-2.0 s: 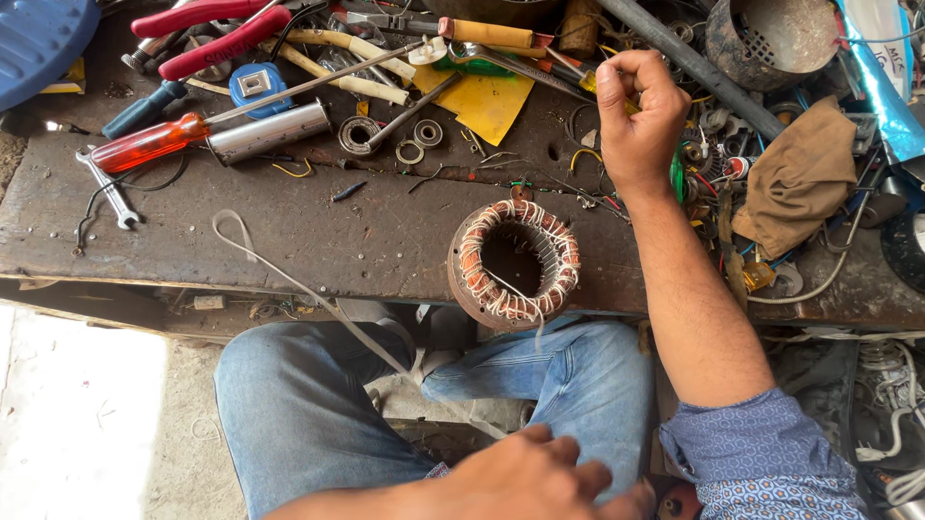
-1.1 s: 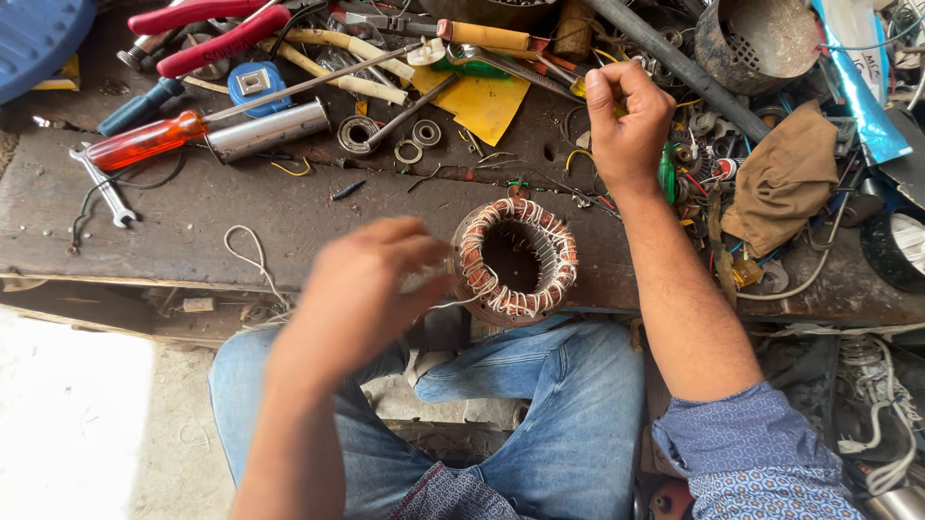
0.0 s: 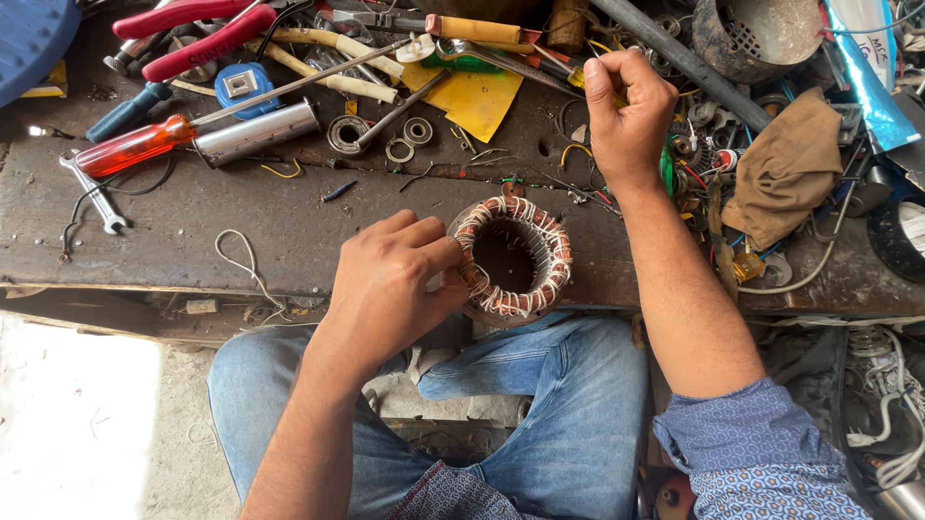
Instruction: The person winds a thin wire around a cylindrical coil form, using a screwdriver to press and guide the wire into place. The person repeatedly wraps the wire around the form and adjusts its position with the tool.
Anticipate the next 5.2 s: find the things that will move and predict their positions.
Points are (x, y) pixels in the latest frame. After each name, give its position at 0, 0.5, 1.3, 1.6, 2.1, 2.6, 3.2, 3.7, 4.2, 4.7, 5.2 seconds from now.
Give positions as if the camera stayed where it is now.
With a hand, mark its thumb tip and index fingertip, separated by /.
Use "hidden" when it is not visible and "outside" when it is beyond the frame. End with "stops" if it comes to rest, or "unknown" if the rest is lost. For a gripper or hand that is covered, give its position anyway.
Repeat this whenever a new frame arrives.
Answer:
small yellow-handled screwdriver: (620, 97) (615, 96) (511, 198) (516, 189) (509, 198) (508, 198) (580, 98) (578, 101) stops
left hand: (457, 282)/(448, 272) (438, 269)/(433, 257) (462, 319)/(457, 304) (485, 341)/(464, 326) (432, 271)/(418, 257) (439, 269)/(438, 254) (429, 265)/(428, 246) (444, 262)/(443, 252) (439, 264)/(438, 247) (444, 264)/(444, 252) (441, 261)/(440, 245)
right hand: (590, 60)/(593, 76) (583, 65)/(593, 70) (530, 185)/(527, 155) (539, 172)/(536, 146) (522, 186)/(517, 165) (517, 187)/(516, 169) (607, 70)/(610, 48) (601, 70)/(604, 51) (597, 67)/(598, 51) stops

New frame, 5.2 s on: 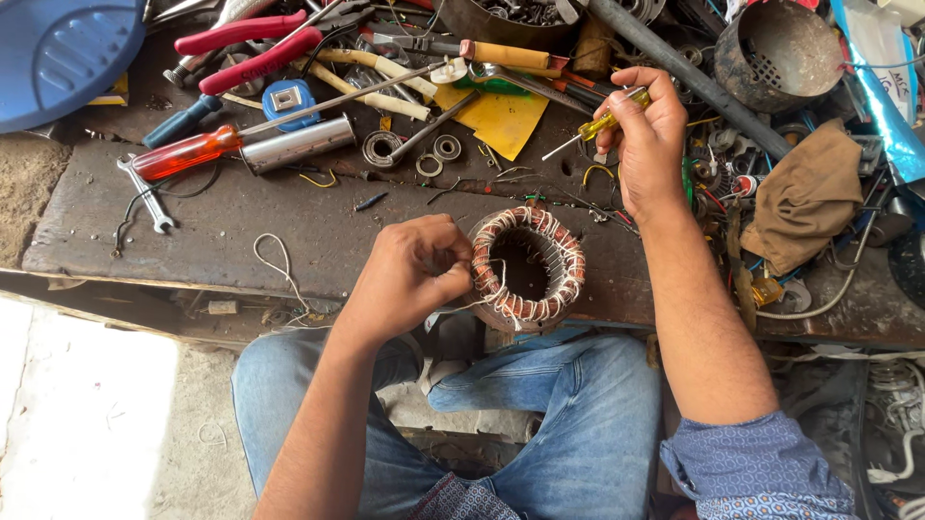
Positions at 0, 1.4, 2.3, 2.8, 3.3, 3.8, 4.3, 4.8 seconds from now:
small yellow-handled screwdriver: (596, 127) (595, 128) (597, 126) (590, 138) (601, 121) (565, 157) (575, 161) (570, 154)
thin white binding wire: (299, 295) (299, 289) (302, 286) (326, 356) (288, 420) (455, 260) (448, 262) (430, 357)
left hand: (463, 273)/(463, 257) (448, 271)/(454, 235) (126, 395)/(83, 387) (175, 401)/(141, 374) (443, 279)/(439, 274) (452, 274)/(447, 264) (442, 279)/(442, 270) (464, 266)/(462, 252)
right hand: (616, 96)/(617, 79) (612, 97)/(614, 84) (616, 95)/(618, 81) (616, 100)/(611, 85) (623, 90)/(618, 79) (580, 114)/(570, 104) (590, 113)/(583, 108) (587, 105)/(581, 102)

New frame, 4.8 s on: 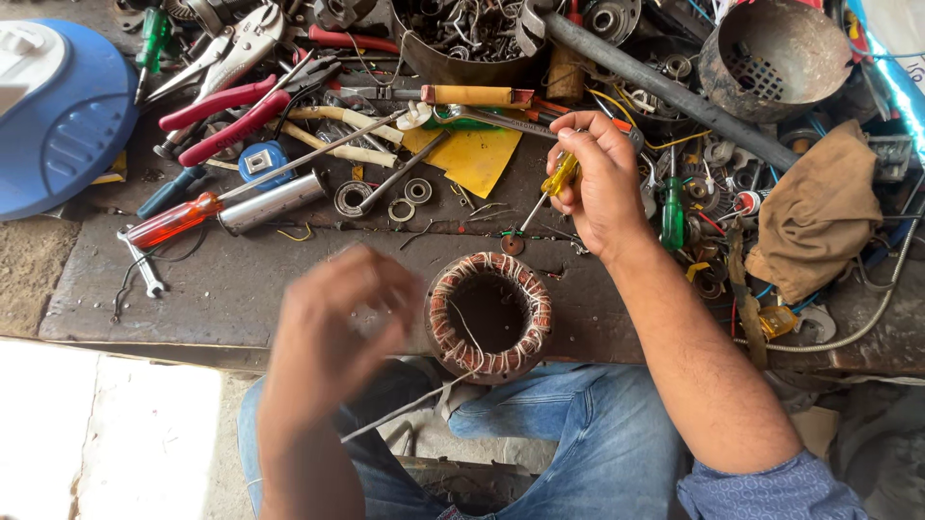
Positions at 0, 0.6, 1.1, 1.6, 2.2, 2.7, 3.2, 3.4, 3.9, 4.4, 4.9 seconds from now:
small yellow-handled screwdriver: (552, 183) (551, 181) (560, 176) (563, 173) (564, 172) (566, 171) (561, 171) (556, 173) (549, 174) stops
thin white binding wire: (390, 416) (377, 415) (377, 418) (376, 419) (373, 420) (373, 412) (386, 405) (390, 396) (345, 412) (348, 369) (346, 375)
left hand: (420, 321)/(419, 306) (430, 309)/(428, 293) (421, 302)/(430, 280) (431, 300)/(434, 283) (428, 302)/(435, 283) (429, 299)/(426, 276) (445, 265)/(440, 254) (434, 269)/(429, 235) (165, 322)/(154, 317) (144, 480)/(128, 473) (180, 450)/(155, 432)

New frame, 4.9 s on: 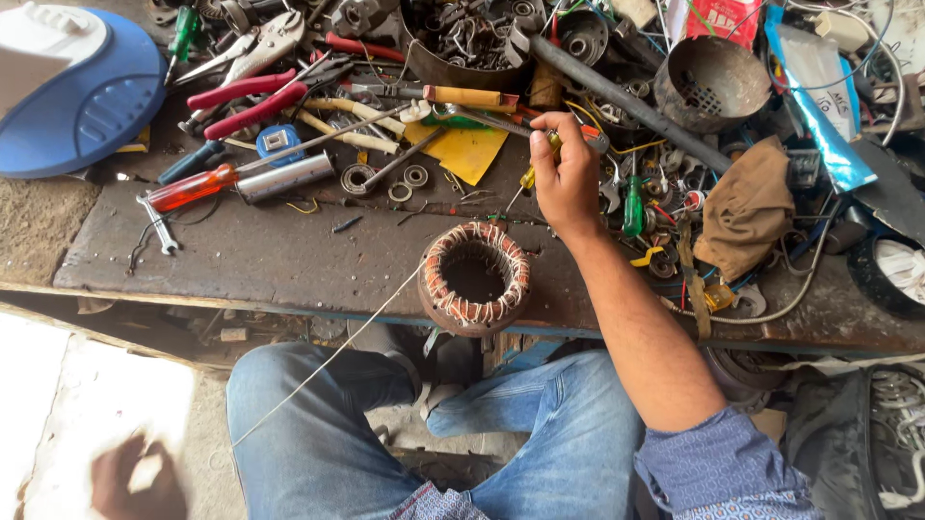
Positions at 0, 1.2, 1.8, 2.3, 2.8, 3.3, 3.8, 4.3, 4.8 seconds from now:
small yellow-handled screwdriver: (530, 175) (526, 178) (495, 219) (489, 224) (525, 195) (514, 201) (490, 222) (507, 201) (518, 194)
thin white binding wire: (332, 357) (281, 400) (373, 373) stops
left hand: (166, 418)/(143, 398) (471, 310)/(471, 294) (430, 264)/(436, 250) (429, 266)/(430, 256) (427, 262)/(430, 248) (425, 263)/(428, 250) (428, 259)/(429, 248) (428, 255)/(429, 250) (428, 262)/(428, 256)
right hand: (536, 133)/(536, 127) (537, 136)/(533, 132) (509, 188)/(504, 183) (492, 201)/(487, 195) (537, 148)/(529, 147) (522, 158)/(517, 154) (496, 198)/(497, 194) (518, 160)/(514, 162) (530, 150)/(524, 153)

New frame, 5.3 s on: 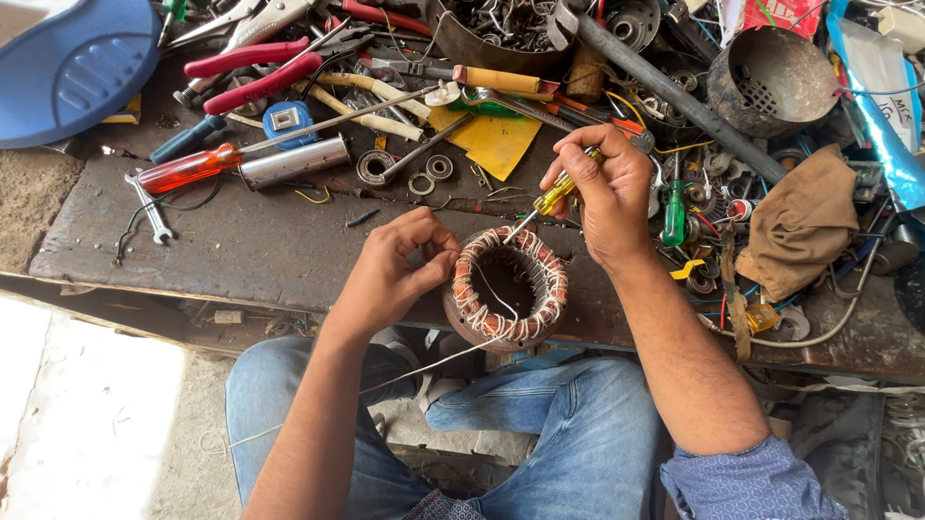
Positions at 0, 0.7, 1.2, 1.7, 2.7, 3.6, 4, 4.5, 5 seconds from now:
small yellow-handled screwdriver: (552, 196) (561, 189) (560, 191) (528, 222) (537, 238) (537, 263) (545, 196) (512, 296) (542, 348)
left hand: (452, 261)/(449, 254) (453, 263)/(450, 252) (447, 266)/(447, 260) (451, 268)/(449, 253) (443, 269)/(443, 258) (442, 272)/(439, 263) (441, 290)/(434, 283) (454, 253)/(461, 218) (390, 222)/(387, 210)
right hand: (570, 148)/(562, 150) (582, 140)/(576, 141) (580, 141)/(571, 144) (538, 193)/(538, 170) (525, 241)/(531, 235) (532, 294)/(515, 281) (560, 201)/(542, 201) (518, 329)/(502, 312) (490, 357)/(484, 346)

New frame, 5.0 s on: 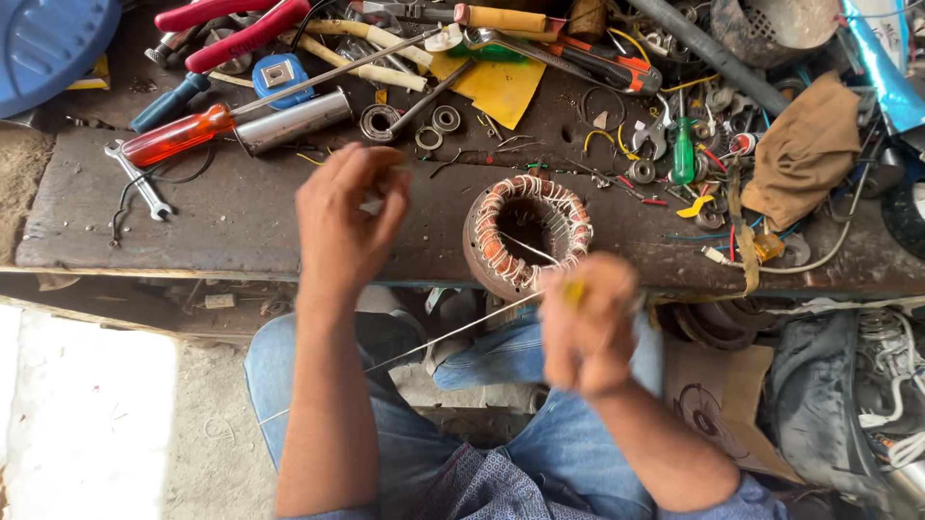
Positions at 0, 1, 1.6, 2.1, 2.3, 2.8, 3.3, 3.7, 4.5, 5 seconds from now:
cylindrical motor stator with copper coils: (528, 238) (528, 238) (539, 239) (568, 234) (573, 228) (578, 223) stops
small yellow-handled screwdriver: (574, 289) (606, 320) (791, 348) outside outside (601, 315) (608, 308) (602, 307) (577, 297) (585, 305)
thin white binding wire: (412, 351) (485, 362) (660, 358) (595, 249) (607, 230) stops
left hand: (404, 177)/(400, 164) (330, 147)/(328, 140) (536, 310)/(533, 191) (532, 304)/(542, 208) (554, 297)/(546, 214) (566, 289)/(546, 182) (548, 286)/(555, 189) stops
right hand: (520, 304)/(517, 293) (613, 365)/(616, 339) (748, 402)/(737, 387) outside outside (594, 322)/(607, 299) (601, 308)/(607, 287) (598, 308)/(601, 290) (573, 302)/(575, 285) (574, 309)/(586, 287)

